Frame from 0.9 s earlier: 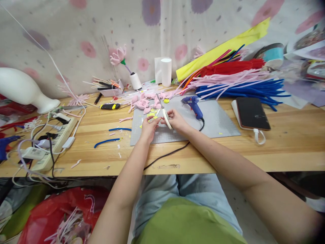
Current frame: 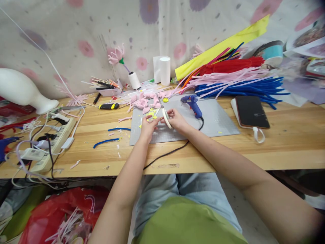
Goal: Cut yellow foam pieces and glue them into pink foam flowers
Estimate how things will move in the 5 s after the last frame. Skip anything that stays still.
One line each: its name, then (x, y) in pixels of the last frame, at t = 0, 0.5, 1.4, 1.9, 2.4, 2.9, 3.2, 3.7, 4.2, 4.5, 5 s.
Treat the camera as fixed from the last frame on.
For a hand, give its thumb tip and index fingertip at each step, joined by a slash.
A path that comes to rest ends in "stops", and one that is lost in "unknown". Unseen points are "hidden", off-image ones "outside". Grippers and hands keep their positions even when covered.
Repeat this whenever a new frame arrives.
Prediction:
white-handled scissors: (164, 111) (167, 110) (171, 114) (169, 121) (169, 121) (169, 120) (169, 118) (169, 121) (171, 115) (171, 115) (171, 120)
small yellow foam piece: (159, 119) (154, 118) (153, 119) stops
left hand: (161, 116)/(152, 116) (160, 118)/(148, 115) (157, 120)/(147, 113) (153, 120)/(141, 109) (153, 120)/(137, 109) (153, 119)/(136, 109) (153, 119)/(136, 109) (152, 120)/(135, 109) (152, 118)/(136, 110) (155, 119)/(144, 110) (154, 121)/(137, 109)
right hand: (159, 122)/(167, 114) (163, 119)/(171, 112) (169, 121)/(175, 118) (169, 125)/(174, 123) (170, 125)/(175, 123) (170, 125)/(174, 123) (169, 123)/(173, 121) (170, 125)/(174, 122) (170, 119)/(176, 120) (170, 119)/(176, 120) (173, 125)/(177, 122)

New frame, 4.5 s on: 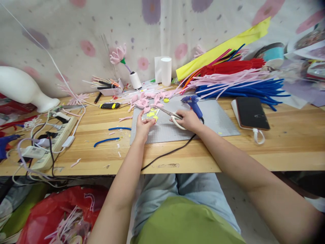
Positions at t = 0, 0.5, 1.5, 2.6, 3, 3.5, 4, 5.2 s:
white-handled scissors: (171, 115) (171, 120) (172, 119) (177, 108) (179, 106) (179, 105) (180, 104) (176, 107)
small yellow foam piece: hidden hidden hidden hidden hidden hidden (164, 109) (167, 116)
left hand: (156, 119)/(145, 110) (155, 121)/(137, 109) (155, 120)/(139, 109) (170, 118)/(162, 108) (167, 116)/(165, 111) (169, 115)/(168, 112) (165, 112)/(163, 111) (166, 117)/(163, 115)
right hand: (170, 119)/(176, 120) (173, 125)/(178, 122) (173, 123)/(178, 122) (174, 112)/(177, 114) (177, 112)/(179, 112) (179, 114)/(179, 111) (178, 112)/(180, 110) (166, 114)/(172, 111)

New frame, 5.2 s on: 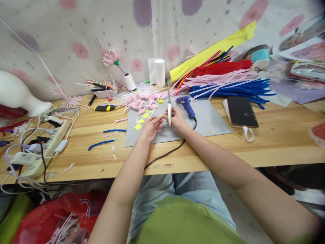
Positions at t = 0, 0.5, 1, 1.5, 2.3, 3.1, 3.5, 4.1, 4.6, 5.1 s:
white-handled scissors: (170, 108) (170, 108) (165, 109) (163, 101) (157, 108) (156, 108) (163, 110) (169, 117) stops
small yellow foam piece: (162, 117) (161, 116) (160, 116) (144, 113) (153, 117) (153, 116) (147, 115) stops
left hand: (160, 118)/(157, 116) (160, 115)/(153, 114) (160, 114)/(152, 114) (145, 111)/(137, 112) (158, 119)/(147, 114) (157, 118)/(148, 114) (148, 113)/(141, 114) (149, 114)/(140, 114) stops
right hand: (160, 115)/(166, 112) (160, 113)/(167, 111) (156, 118)/(163, 113) (159, 112)/(162, 106) (155, 119)/(156, 114) (154, 117)/(155, 113) (162, 118)/(168, 115) (169, 125)/(175, 122) stops

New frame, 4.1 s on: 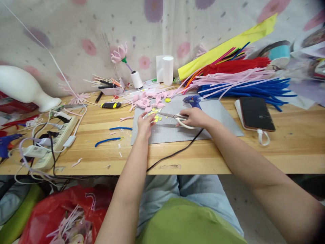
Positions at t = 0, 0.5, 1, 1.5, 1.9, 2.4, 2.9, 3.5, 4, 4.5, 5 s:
white-handled scissors: (176, 117) (176, 118) (176, 118) (176, 117) (176, 117) (175, 117) (176, 113) (173, 109) stops
small yellow foam piece: (154, 115) (155, 116) (155, 116) (155, 116) (155, 115) (155, 116) (155, 116) (158, 117) (165, 118) stops
left hand: (155, 113)/(147, 113) (157, 114)/(148, 113) (156, 114)/(148, 113) (156, 114)/(149, 113) (157, 114)/(149, 113) (157, 114)/(149, 113) (157, 114)/(148, 114) (160, 118)/(153, 113) (165, 113)/(160, 112) (168, 116)/(157, 112) (165, 113)/(157, 111)
right hand: (176, 124)/(182, 121) (176, 124)/(182, 122) (176, 124)/(182, 121) (176, 122)/(182, 120) (176, 123)/(182, 121) (176, 122)/(181, 120) (173, 119)/(181, 120) (166, 118)/(171, 115) (165, 120)/(173, 114) (166, 122)/(172, 115) (167, 119)/(172, 114)

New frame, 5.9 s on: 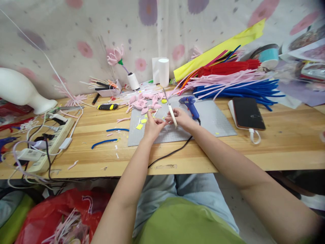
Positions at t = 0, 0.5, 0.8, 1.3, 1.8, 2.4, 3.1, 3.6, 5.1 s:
white-handled scissors: (171, 110) (171, 109) (172, 108) (172, 118) stops
small yellow foam piece: (166, 121) (166, 119) (166, 119) (154, 115) stops
left hand: (168, 122)/(157, 111) (169, 121)/(156, 108) (166, 117)/(158, 114) (158, 115)/(147, 112) (156, 115)/(145, 111) (156, 115)/(144, 113) stops

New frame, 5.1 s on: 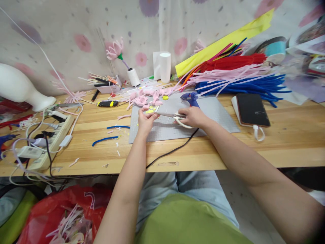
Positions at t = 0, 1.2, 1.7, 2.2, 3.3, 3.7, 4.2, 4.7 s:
white-handled scissors: (175, 116) (178, 107) (179, 106) (178, 106) (176, 108) (177, 106) stops
left hand: (159, 114)/(148, 110) (164, 116)/(165, 110) (165, 112)/(164, 106) (165, 120)/(165, 109) (151, 109)/(148, 100) (158, 113)/(158, 106) (159, 112)/(168, 103) (160, 112)/(167, 103)
right hand: (174, 121)/(180, 119) (175, 111)/(182, 114) (175, 109)/(181, 113) (175, 111)/(181, 113) stops

